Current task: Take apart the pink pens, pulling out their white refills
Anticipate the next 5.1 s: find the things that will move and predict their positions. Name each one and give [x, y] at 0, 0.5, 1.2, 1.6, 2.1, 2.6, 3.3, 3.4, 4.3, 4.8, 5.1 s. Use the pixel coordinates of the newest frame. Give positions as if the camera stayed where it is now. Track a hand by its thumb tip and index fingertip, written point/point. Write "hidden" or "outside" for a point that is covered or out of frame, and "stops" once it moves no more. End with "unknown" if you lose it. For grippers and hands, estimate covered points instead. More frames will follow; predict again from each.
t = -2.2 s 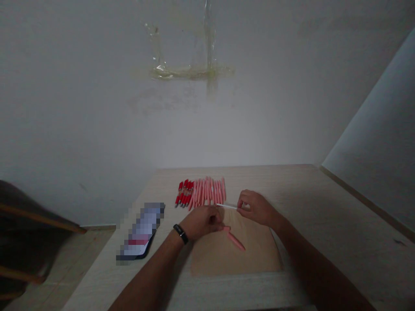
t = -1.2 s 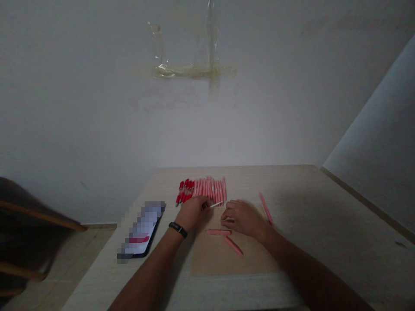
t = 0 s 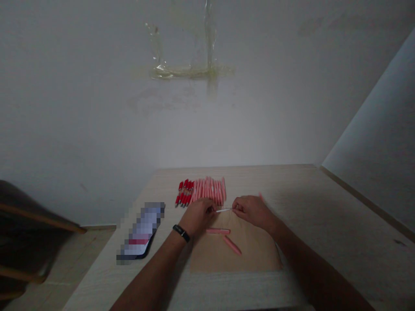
pink pen tip half: [232, 244] [232, 244] [232, 244] [232, 244] [232, 244] [232, 244] [233, 231] [233, 229] [238, 209] [234, 212] [231, 215]
left hand: [214, 214]/[214, 214] [214, 213]/[215, 215] [214, 213]/[215, 215] [213, 213]/[214, 215] [216, 216]/[216, 218] [211, 214]/[214, 215] [212, 214]/[213, 213] [211, 214]/[213, 214] [213, 214]/[214, 216] [220, 215]/[218, 217] [222, 220]/[224, 214]
right hand: [237, 211]/[236, 211] [236, 213]/[235, 212] [237, 213]/[236, 213] [238, 213]/[237, 213] [235, 216]/[234, 216] [231, 236]/[238, 228] [238, 237]/[239, 233] [240, 233]/[242, 230] [239, 211]/[238, 210] [235, 214]/[232, 213] [231, 217]/[231, 217]

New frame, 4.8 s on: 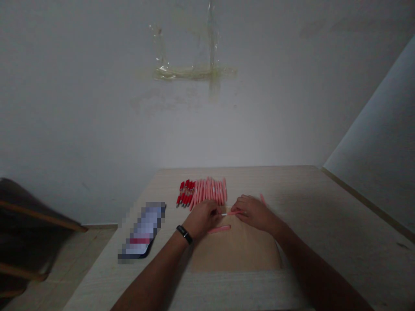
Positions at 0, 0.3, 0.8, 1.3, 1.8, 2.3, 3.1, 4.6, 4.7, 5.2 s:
white pen refill: [223, 215] [226, 216] [227, 210] [231, 207] [230, 209] hidden hidden hidden hidden hidden
pink pen tip half: [236, 213] [232, 216] [240, 209] [245, 205] [243, 208] [238, 210] stops
pink pen clicker half: [219, 229] [219, 229] [222, 227] [215, 215] [217, 212] stops
left hand: [221, 216]/[219, 218] [223, 220]/[225, 215] [227, 230]/[219, 214] [222, 213]/[214, 215] [222, 214]/[215, 214] [221, 217]/[216, 216] [217, 216]/[217, 215] [220, 215]/[218, 215] stops
right hand: [236, 215]/[233, 214] [233, 218]/[232, 217] [241, 211]/[239, 210] [246, 208]/[243, 207] [243, 209]/[241, 209] [237, 213]/[234, 213] [235, 213]/[237, 211] [233, 212]/[237, 213] stops

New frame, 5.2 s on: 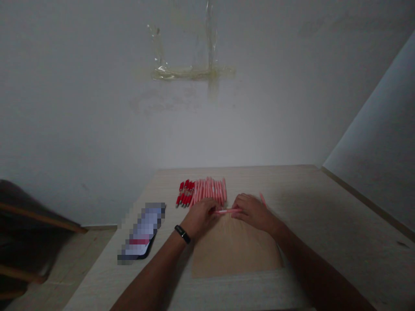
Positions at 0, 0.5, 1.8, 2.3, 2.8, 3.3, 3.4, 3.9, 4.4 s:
pink pen tip half: [235, 211] [234, 212] [233, 210] [234, 212] [232, 213] [229, 210] [227, 212] [232, 240] [233, 244]
pink pen clicker half: [219, 212] [220, 213] [219, 211] [220, 212] [219, 211] [216, 203] [216, 202] [228, 214] [229, 216]
left hand: [222, 215]/[219, 214] [225, 215]/[219, 215] [218, 213]/[216, 214] [220, 214]/[218, 216] [220, 213]/[221, 214] [220, 205]/[219, 196] [220, 203]/[219, 204] [232, 216]/[228, 223] [233, 216]/[229, 223]
right hand: [232, 215]/[236, 213] [232, 215]/[239, 214] [233, 214]/[240, 214] [235, 215]/[240, 216] [234, 217]/[236, 216] [233, 215]/[235, 217] [230, 216]/[233, 219] [232, 209]/[228, 204] [230, 211]/[228, 205]

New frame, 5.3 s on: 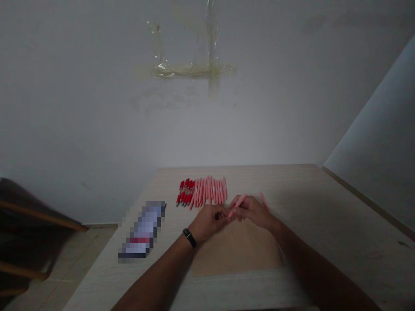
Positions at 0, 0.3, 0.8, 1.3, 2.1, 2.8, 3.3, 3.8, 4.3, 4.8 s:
pink pen tip half: [231, 213] [233, 216] [232, 217] [232, 221] [235, 217] [234, 215] [231, 214] [231, 226] stops
pink pen clicker half: [240, 201] [243, 203] [242, 205] [241, 208] [245, 205] [244, 199] [237, 197] [230, 204] stops
left hand: [232, 219]/[229, 222] [220, 217]/[220, 215] [215, 223]/[220, 215] [215, 222]/[220, 215] [215, 222]/[220, 215] [222, 215]/[224, 216] [231, 221]/[231, 220] [236, 228]/[234, 219] stops
right hand: [234, 209]/[234, 210] [234, 212]/[236, 214] [234, 215]/[234, 219] [235, 219]/[234, 222] [235, 217]/[234, 219] [235, 207]/[238, 212] [231, 210]/[231, 196] [232, 204]/[231, 193] stops

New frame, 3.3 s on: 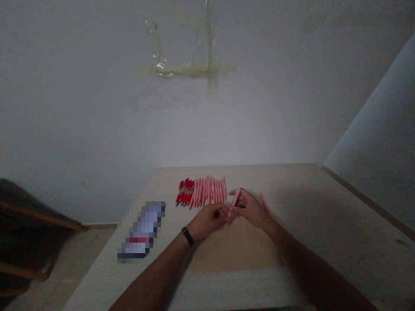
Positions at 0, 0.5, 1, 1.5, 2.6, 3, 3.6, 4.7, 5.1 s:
pink pen tip half: [230, 213] [230, 226] [232, 229] [230, 229] [230, 226] [230, 224] [237, 222] [278, 211] [276, 215]
pink pen clicker half: [236, 197] [229, 203] [231, 207] [230, 206] [230, 205] [230, 203] [234, 202] [270, 195] [268, 199]
left hand: [230, 220]/[230, 219] [235, 227]/[233, 218] [237, 231]/[235, 221] [236, 230]/[235, 220] [236, 228]/[231, 222] [236, 225]/[232, 223] [237, 221]/[234, 225] [228, 214]/[225, 210] [227, 214]/[224, 210]
right hand: [230, 210]/[230, 196] [231, 204]/[230, 192] [231, 208]/[232, 196] [231, 206]/[232, 195] [231, 204]/[231, 192] [232, 202]/[231, 190] [235, 204]/[234, 189] [272, 197]/[269, 188] [271, 199]/[266, 191]

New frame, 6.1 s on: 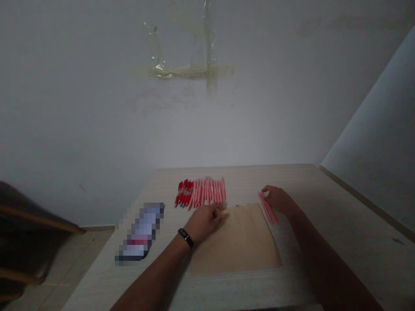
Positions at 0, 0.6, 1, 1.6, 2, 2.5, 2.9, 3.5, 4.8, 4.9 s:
whole pink pen: [223, 190] [223, 190] [223, 190] [223, 190] [226, 188] [230, 191] [232, 191] [220, 196] [218, 207] [218, 204]
left hand: [226, 215]/[223, 210] [225, 215]/[222, 210] [226, 214]/[222, 210] [223, 214]/[222, 210] [223, 215]/[222, 209] [224, 215]/[222, 209] [223, 214]/[221, 209] [215, 199]/[218, 202] stops
right hand: [268, 197]/[263, 193] [264, 192]/[265, 192] [249, 197]/[249, 199] [227, 211]/[222, 202] [230, 206]/[227, 199] [238, 199]/[238, 199] [240, 197]/[241, 199] [235, 203]/[235, 204] [231, 210]/[233, 212] [229, 211]/[232, 214]

